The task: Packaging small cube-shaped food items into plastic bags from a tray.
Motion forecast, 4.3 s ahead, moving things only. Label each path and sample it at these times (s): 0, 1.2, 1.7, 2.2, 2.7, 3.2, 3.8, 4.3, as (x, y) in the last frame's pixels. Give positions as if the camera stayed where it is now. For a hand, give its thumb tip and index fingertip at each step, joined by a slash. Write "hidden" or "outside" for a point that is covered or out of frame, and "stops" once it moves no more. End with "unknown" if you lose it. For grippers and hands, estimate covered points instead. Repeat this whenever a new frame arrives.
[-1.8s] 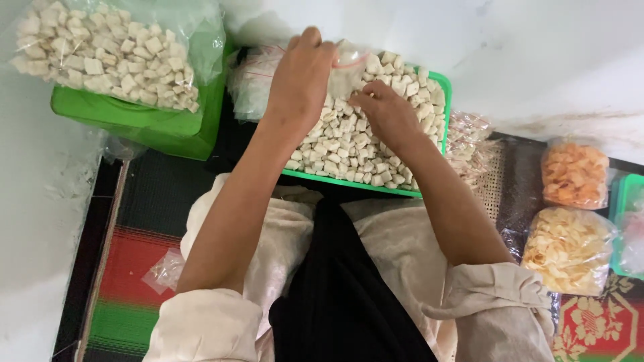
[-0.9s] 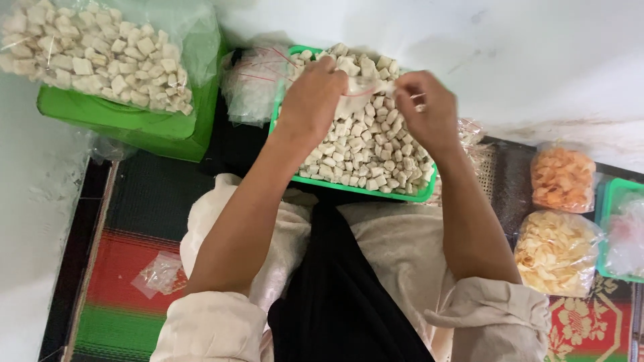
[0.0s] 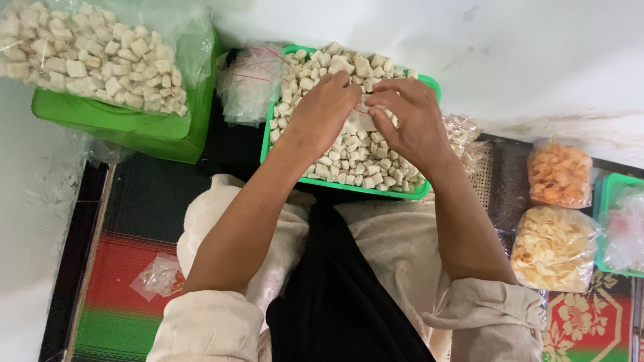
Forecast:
small clear zip bag with red seal: (361, 116) (344, 87) (350, 96) (361, 113) (357, 99) (347, 91) (347, 94) (360, 112)
off-white food cube: hidden hidden (383, 81) (364, 94) hidden hidden hidden hidden
left hand: (344, 105)/(351, 107) (305, 89)/(323, 83) (311, 98)/(330, 93) (330, 105)/(341, 110) (331, 92)/(335, 99) (300, 96)/(324, 90) (303, 95)/(325, 93) (336, 109)/(344, 98)
right hand: (371, 107)/(370, 104) (337, 131)/(333, 122) (391, 80)/(392, 80) (371, 96)/(374, 94) (397, 86)/(391, 77) (357, 129)/(350, 122) (372, 115)/(371, 119) (379, 96)/(384, 95)

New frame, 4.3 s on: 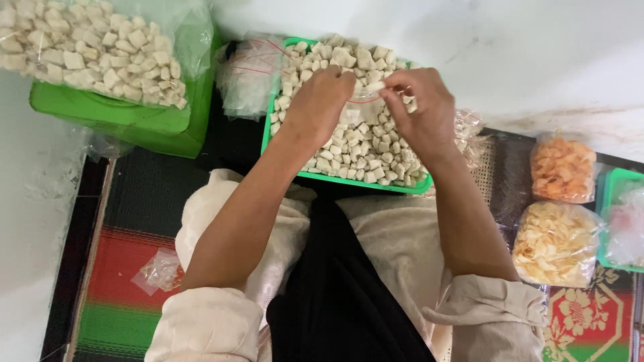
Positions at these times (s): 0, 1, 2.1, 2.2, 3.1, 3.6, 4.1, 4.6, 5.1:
small clear zip bag with red seal: (362, 106) (357, 90) (361, 102) (363, 107) (365, 123) (363, 123) (345, 83) (345, 86) (347, 89)
left hand: (339, 102)/(346, 91) (316, 92)/(333, 87) (332, 95)/(341, 95) (338, 99)/(346, 100) (351, 108)/(354, 108) (347, 110)/(355, 109) (302, 83)/(322, 81) (314, 85)/(324, 80) (308, 89)/(327, 86)
right hand: (382, 88)/(387, 88) (383, 107)/(377, 111) (406, 81)/(412, 80) (403, 80)/(405, 77) (384, 104)/(373, 112) (387, 116)/(374, 123) (404, 97)/(386, 99) (366, 134)/(366, 126) (369, 136)/(368, 131)

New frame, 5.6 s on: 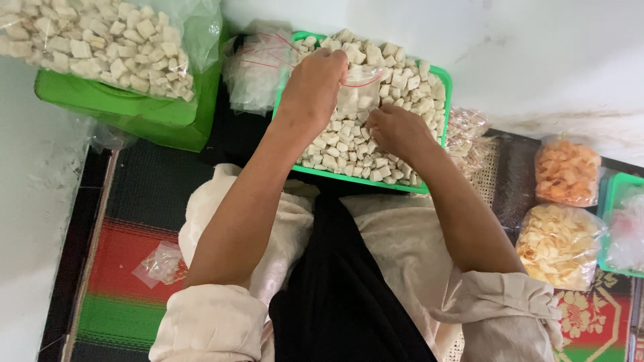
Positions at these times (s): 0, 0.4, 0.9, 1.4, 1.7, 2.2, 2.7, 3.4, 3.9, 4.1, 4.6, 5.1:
small clear zip bag with red seal: (359, 90) (366, 106) (368, 118) (370, 120) (371, 108) (358, 88) (359, 90) (372, 114) (369, 117) (369, 117) (371, 112) (365, 94)
left hand: (323, 85)/(338, 86) (337, 98)/(351, 88) (349, 106)/(360, 96) (344, 106)/(360, 101) (352, 109)/(361, 84) (316, 86)/(333, 82) (314, 88)/(333, 87) (343, 104)/(361, 93) (341, 106)/(362, 93) (344, 105)/(363, 94) (338, 100)/(360, 93) (320, 91)/(340, 89)
right hand: (373, 128)/(371, 124) (408, 82)/(411, 78) (382, 99)/(381, 101) (407, 112)/(378, 111) (415, 98)/(380, 89) (365, 140)/(364, 135) (354, 135)/(358, 135) (390, 94)/(390, 87) (383, 97)/(384, 92) (385, 96)/(383, 93) (406, 97)/(382, 90) (376, 133)/(371, 128)

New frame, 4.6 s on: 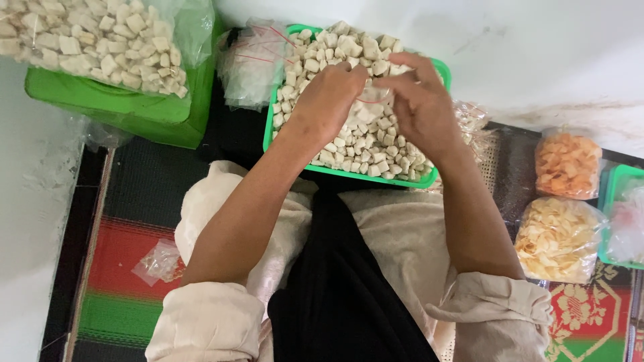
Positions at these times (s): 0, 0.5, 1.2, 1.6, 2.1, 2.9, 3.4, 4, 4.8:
small clear zip bag with red seal: (367, 107) (360, 88) (364, 81) (364, 99) (365, 110) (368, 107) (358, 94) stops
off-white food cube: hidden hidden hidden (401, 75) (374, 92) hidden hidden hidden hidden
left hand: (333, 95)/(355, 88) (315, 86)/(335, 84) (315, 86)/(337, 89) (327, 89)/(345, 86) (336, 102)/(354, 93) (334, 99)/(353, 92) (318, 91)/(340, 81) (314, 82)/(332, 81) (312, 88)/(332, 82)
right hand: (402, 91)/(377, 84) (373, 128)/(368, 124) (381, 103)/(386, 105) (407, 75)/(410, 72) (376, 96)/(385, 91) (418, 82)/(384, 80) (417, 99)/(406, 100) (398, 99)/(383, 77) (380, 99)/(384, 85)

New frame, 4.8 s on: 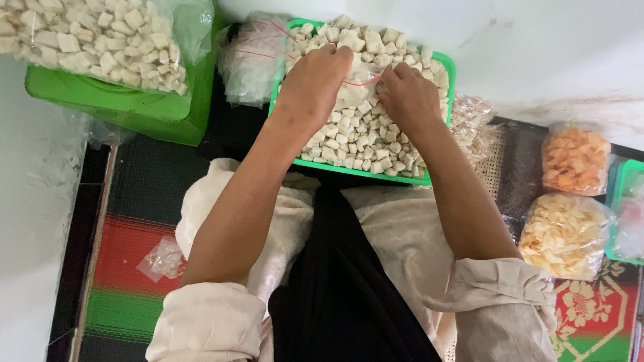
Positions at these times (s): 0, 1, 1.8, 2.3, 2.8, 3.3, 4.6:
small clear zip bag with red seal: (358, 86) (366, 93) (367, 93) (349, 69) (349, 73) (351, 73) (363, 109)
left hand: (314, 83)/(335, 77) (333, 83)/(347, 78) (352, 84)/(352, 74) (305, 72)/(322, 62) (309, 68)/(323, 63) (301, 76)/(325, 67) (347, 99)/(358, 85)
right hand: (384, 93)/(388, 79) (401, 66)/(390, 66) (398, 80)/(377, 71) (356, 98)/(353, 93) (357, 105)/(352, 102) (371, 94)/(366, 98) (398, 93)/(366, 87)

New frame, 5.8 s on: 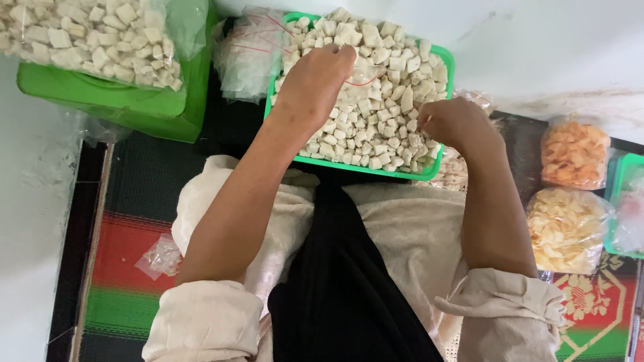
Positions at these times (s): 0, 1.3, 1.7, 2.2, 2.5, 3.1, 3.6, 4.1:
small clear zip bag with red seal: (359, 84) (360, 84) (362, 84) (362, 85) (360, 85) (366, 99) stops
left hand: (308, 85)/(334, 82) (310, 86)/(336, 78) (310, 85)/(336, 80) (312, 83)/(337, 79) (315, 81)/(340, 78) (339, 92)/(350, 87) (332, 91)/(352, 87) (341, 95)/(354, 82)
right hand: (436, 124)/(420, 132) (401, 118)/(395, 116) (436, 77)/(424, 68) (414, 80)/(420, 77) (420, 79)/(420, 78) (383, 89)/(385, 78) (406, 89)/(378, 87) (404, 83)/(374, 87)

